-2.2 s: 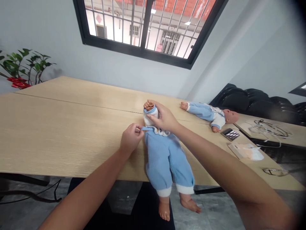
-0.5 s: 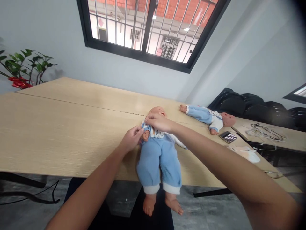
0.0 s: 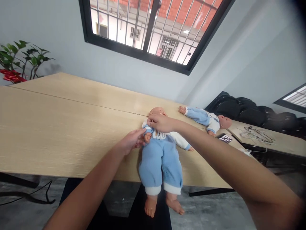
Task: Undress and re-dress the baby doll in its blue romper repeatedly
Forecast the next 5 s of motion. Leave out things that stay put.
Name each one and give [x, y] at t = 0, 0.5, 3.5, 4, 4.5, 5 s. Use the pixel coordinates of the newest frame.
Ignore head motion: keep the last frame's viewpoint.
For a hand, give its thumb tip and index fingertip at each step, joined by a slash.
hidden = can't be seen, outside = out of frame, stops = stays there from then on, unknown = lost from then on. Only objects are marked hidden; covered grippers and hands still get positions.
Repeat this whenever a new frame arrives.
baby doll in blue romper: [160, 148] [158, 146] [160, 144] [158, 139] [156, 145] [156, 146]
left hand: [148, 128]/[148, 138] [148, 133]/[144, 133] [130, 124]/[133, 126] [131, 124]/[130, 127] [125, 123]/[124, 127] [158, 128]/[157, 128]

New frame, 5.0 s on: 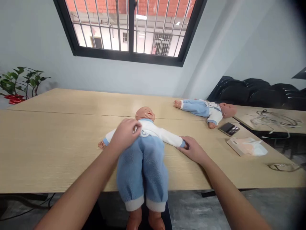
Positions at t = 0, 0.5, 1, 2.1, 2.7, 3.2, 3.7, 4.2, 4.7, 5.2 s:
left hand: [139, 128]/[139, 128] [153, 142]/[154, 138] [148, 134]/[149, 133] [152, 130]/[156, 131] [153, 122]/[157, 123] [147, 123]/[151, 123] [151, 121]/[152, 124] [149, 128]/[155, 126] [151, 129]/[155, 126] [153, 133]/[154, 129]
right hand: [177, 146]/[177, 137] [177, 130]/[185, 123] [165, 119]/[168, 116] [169, 119]/[171, 113] [156, 129]/[151, 125] [154, 126]/[153, 129] [155, 125]/[152, 125] [158, 124]/[153, 123] [158, 125]/[153, 125] [159, 126]/[156, 127]

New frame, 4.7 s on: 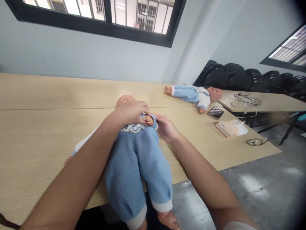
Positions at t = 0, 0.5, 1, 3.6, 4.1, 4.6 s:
baby doll in blue romper: [135, 143] [135, 144] [136, 144] [138, 142] [139, 137] [137, 135]
left hand: [145, 121]/[149, 118] [148, 126]/[148, 120] [151, 122]/[151, 118] [142, 82]/[141, 77] [168, 117]/[172, 109] [176, 136]/[176, 134]
right hand: [154, 116]/[148, 116] [155, 117]/[151, 119] [155, 116]/[150, 116] [160, 139]/[150, 133] unknown

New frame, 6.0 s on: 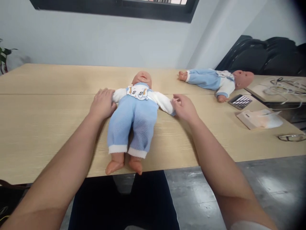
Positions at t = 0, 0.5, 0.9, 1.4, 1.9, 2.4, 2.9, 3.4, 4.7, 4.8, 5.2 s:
left hand: [116, 102]/[116, 94] [131, 113]/[133, 106] [124, 102]/[126, 102] [126, 100]/[128, 104] [124, 101]/[126, 103] [121, 100]/[120, 97] [122, 101]/[123, 101] stops
right hand: [172, 100]/[171, 97] [137, 142]/[134, 140] [147, 119]/[139, 113] [170, 100]/[167, 98] [184, 96]/[181, 95] [181, 95]/[175, 98] [194, 94]/[191, 93] [187, 94]/[186, 94] [138, 128]/[128, 120] [120, 155]/[103, 146] [129, 133]/[119, 126]

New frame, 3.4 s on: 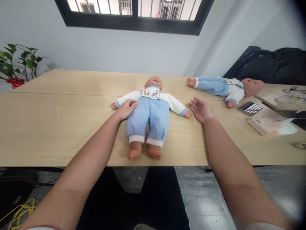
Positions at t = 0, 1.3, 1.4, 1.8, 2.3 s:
right hand: [198, 98]/[196, 98] [155, 125]/[147, 116] [140, 146]/[127, 137] [147, 128]/[137, 122] [173, 102]/[173, 98]

